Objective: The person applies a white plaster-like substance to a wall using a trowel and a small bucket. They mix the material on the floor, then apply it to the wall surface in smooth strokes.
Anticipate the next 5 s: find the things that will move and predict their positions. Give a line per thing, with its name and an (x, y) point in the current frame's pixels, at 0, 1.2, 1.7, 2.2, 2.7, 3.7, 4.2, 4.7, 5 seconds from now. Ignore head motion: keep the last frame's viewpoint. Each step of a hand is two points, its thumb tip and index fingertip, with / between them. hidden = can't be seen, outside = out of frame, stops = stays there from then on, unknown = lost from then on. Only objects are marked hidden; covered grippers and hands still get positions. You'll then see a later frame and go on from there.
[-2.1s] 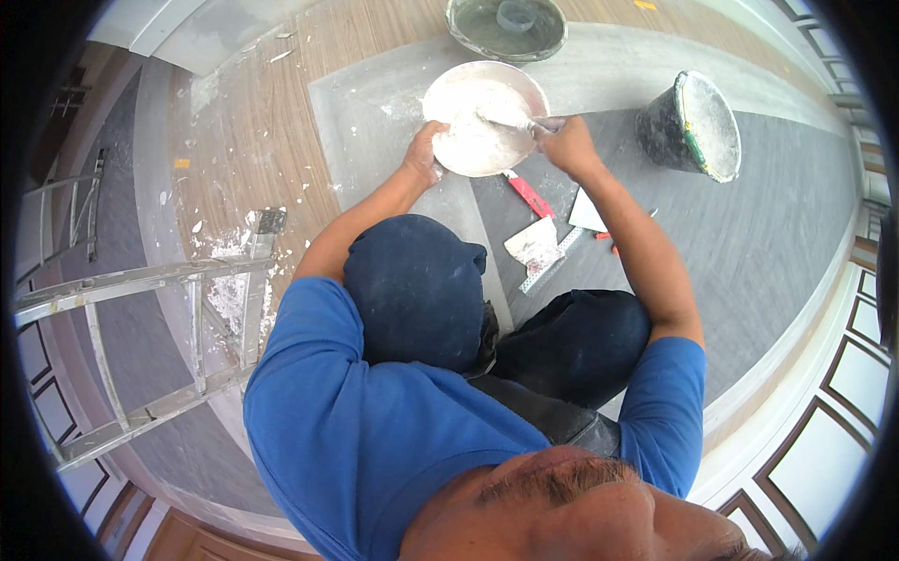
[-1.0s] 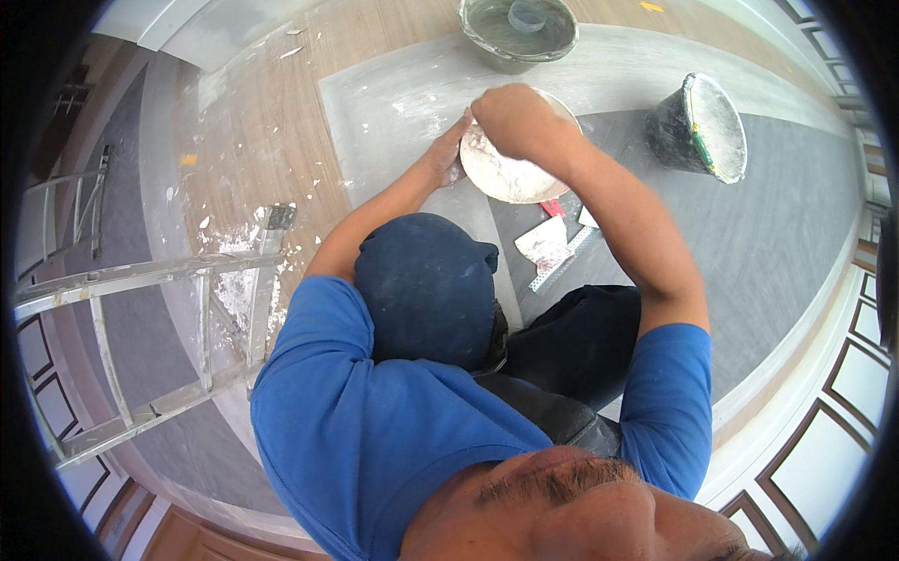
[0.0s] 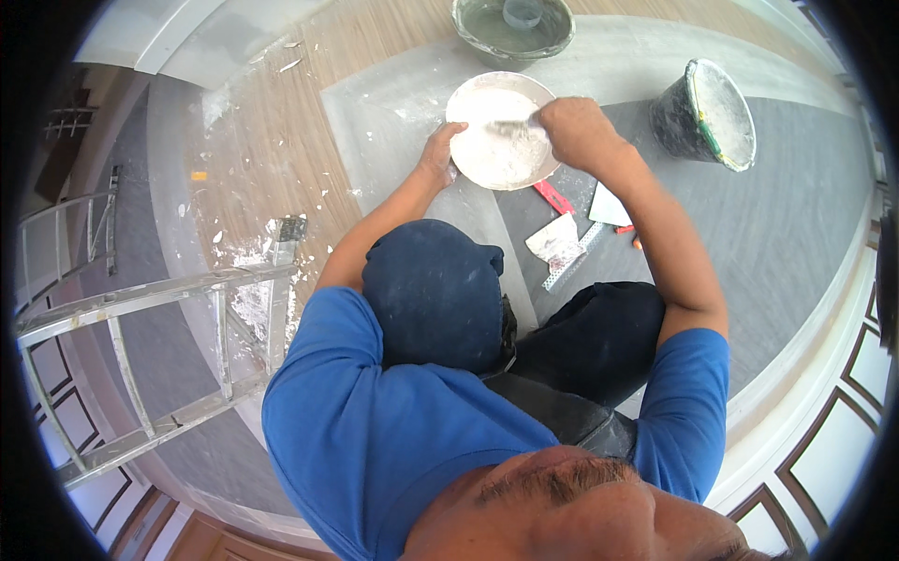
pale pink plaster bowl: (504, 130) (505, 133) (492, 124) (497, 118) (480, 113) (446, 103) (426, 97) (408, 92) (428, 94)
narrow putty knife with long handle: (523, 126) (533, 128) (544, 141) (524, 121) (501, 123) (492, 146) (493, 116) (513, 105) (494, 115)
left hand: (465, 125)/(478, 123) (469, 130)/(477, 125) (453, 121)/(458, 121) (454, 114)/(465, 114) (438, 112)/(450, 111) (411, 112)/(422, 107) (396, 109)/(405, 104) (380, 107)/(389, 103) (395, 108)/(403, 101)
right hand: (556, 131)/(551, 130) (554, 133)/(556, 129) (556, 140)/(571, 145) (542, 125)/(546, 132) (529, 146)/(511, 131) (535, 175)/(508, 149) (524, 142)/(511, 123) (536, 125)/(533, 122) (531, 146)/(511, 123)

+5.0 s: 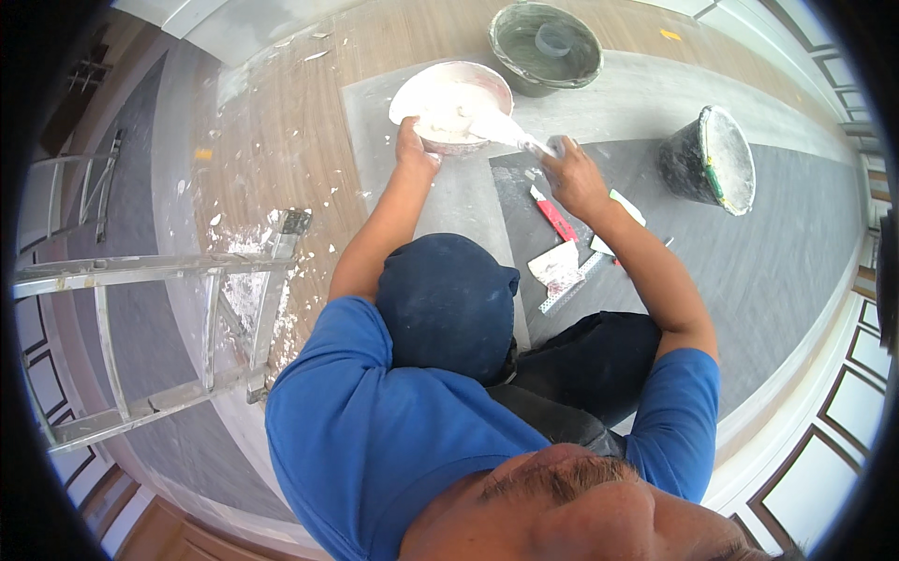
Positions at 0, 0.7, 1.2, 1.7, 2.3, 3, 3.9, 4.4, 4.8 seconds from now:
pale pink plaster bowl: (452, 107) (491, 128) (511, 147) (528, 163) (515, 145) (463, 113) (457, 110) (425, 102) (431, 98)
narrow putty knife with long handle: (518, 137) (544, 125) (513, 148) (536, 122) (539, 153) (506, 168) (515, 130) (536, 127) (521, 162)
left hand: (419, 115)/(426, 110) (444, 109)/(462, 108) (468, 122)/(480, 124) (485, 123)/(495, 131) (468, 114)/(484, 122) (415, 111)/(428, 113) (408, 107)/(424, 108) (382, 109)/(398, 105) (382, 108)/(403, 101)
right hand: (549, 172)/(533, 147) (561, 141)/(563, 127) (527, 164)/(530, 162) (556, 135)/(557, 129) (557, 165)/(546, 158) (535, 202)/(515, 179) (538, 178)/(525, 143) (553, 167)/(546, 141) (553, 171)/(539, 164)

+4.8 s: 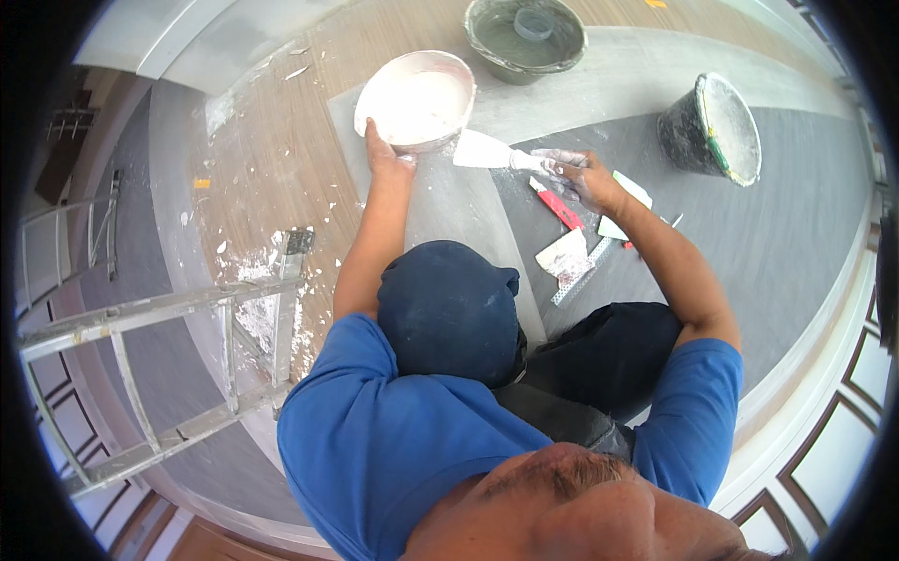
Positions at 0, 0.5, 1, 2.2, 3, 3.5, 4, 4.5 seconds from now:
narrow putty knife with long handle: (511, 158) (640, 209) (628, 238) (628, 238) hidden hidden hidden hidden
left hand: (367, 118)/(388, 107) (355, 125)/(372, 112) (351, 126)/(370, 109) unknown
right hand: (548, 162)/(533, 155) (637, 233)/(643, 220) (577, 265)/(592, 247) unknown

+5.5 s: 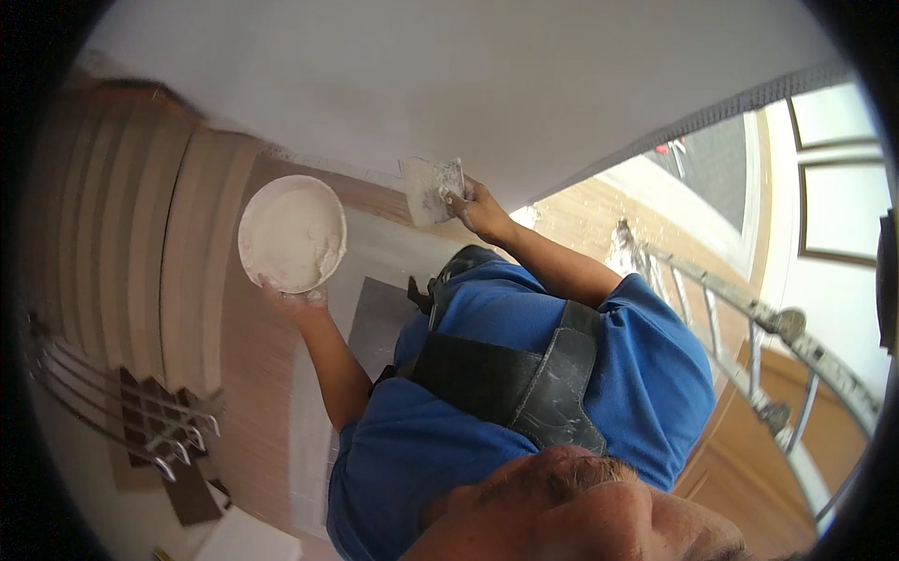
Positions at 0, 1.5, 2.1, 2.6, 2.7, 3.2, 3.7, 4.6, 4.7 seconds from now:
pale pink plaster bowl: (292, 234) (402, 182) (389, 170) (318, 156) (310, 154) (299, 155) (295, 156) (288, 158) (287, 158)
wide plaster-covered scraper: (433, 189) (373, 215) (426, 211) (505, 215) (507, 213) (505, 195) (509, 198) stops
left hand: (259, 277)/(265, 248) (387, 143)/(411, 152) (368, 137)/(389, 147) (298, 136)/(310, 141) (291, 136)/(303, 141) (281, 140)/(288, 145) unknown
right hand: (440, 190)/(433, 182) (372, 216)/(378, 213) (449, 223)/(457, 206) (497, 213)/(502, 213) (502, 209)/(506, 210) (494, 188)/(501, 193) (497, 196)/(502, 196) stops

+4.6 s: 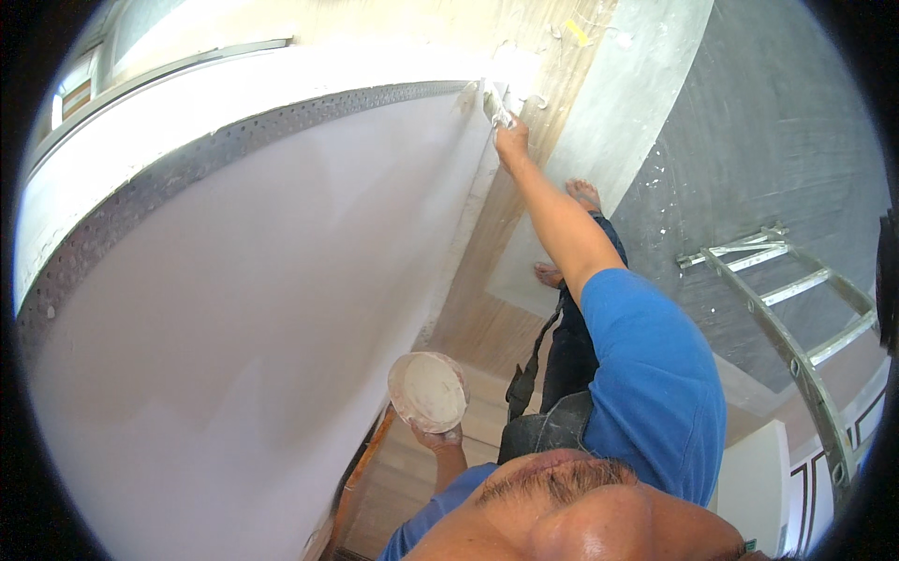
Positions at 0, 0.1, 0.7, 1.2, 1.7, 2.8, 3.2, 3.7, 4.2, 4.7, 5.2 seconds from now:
pale pink plaster bowl: (426, 393) (426, 393) hidden hidden hidden hidden hidden hidden hidden hidden (441, 324)
wide plaster-covered scraper: (496, 105) (492, 99) (487, 103) (501, 142) (479, 112) (492, 120) (473, 110) (485, 103) (470, 114) (490, 105) (488, 116)
right hand: (492, 120)/(497, 113) (489, 114)/(492, 106) (481, 122)/(486, 107) (492, 156)/(498, 144) (475, 126)/(476, 119) (489, 138)/(492, 123) (475, 132)/(474, 120) (482, 121)/(480, 115) (471, 146)/(466, 142) (487, 115)/(490, 101) (490, 133)/(491, 119)

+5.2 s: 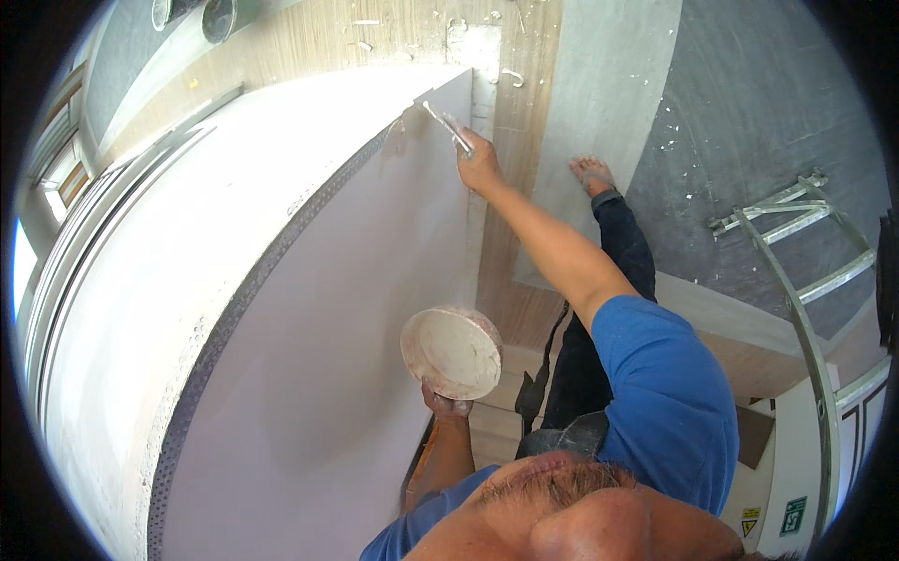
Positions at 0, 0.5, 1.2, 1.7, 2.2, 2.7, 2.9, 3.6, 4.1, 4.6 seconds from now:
pale pink plaster bowl: (451, 352) (452, 347) (450, 350) (447, 357) (437, 365) (444, 368) (454, 368) (454, 352) (473, 317) (468, 301)
wide plaster-covered scraper: (447, 126) (445, 135) (431, 137) (396, 155) (450, 117) (412, 153) (401, 158) (461, 112) (415, 83) (297, 161)
left hand: (422, 380)/(436, 351) (424, 375)/(435, 344) (422, 384)/(431, 350) (427, 393)/(426, 359) (415, 406)/(419, 367) (429, 408)/(425, 368) (428, 401)/(437, 364) (438, 391)/(433, 348) (426, 349)/(443, 314) (415, 334)/(430, 300)
right hand: (454, 146)/(452, 128) (457, 155)/(457, 140) (434, 159)/(435, 142) (397, 186)/(397, 164) (454, 135)/(453, 128) (416, 180)/(410, 145) (405, 182)/(383, 145) (470, 129)/(468, 112) (415, 78)/(414, 73) (291, 165)/(291, 145)

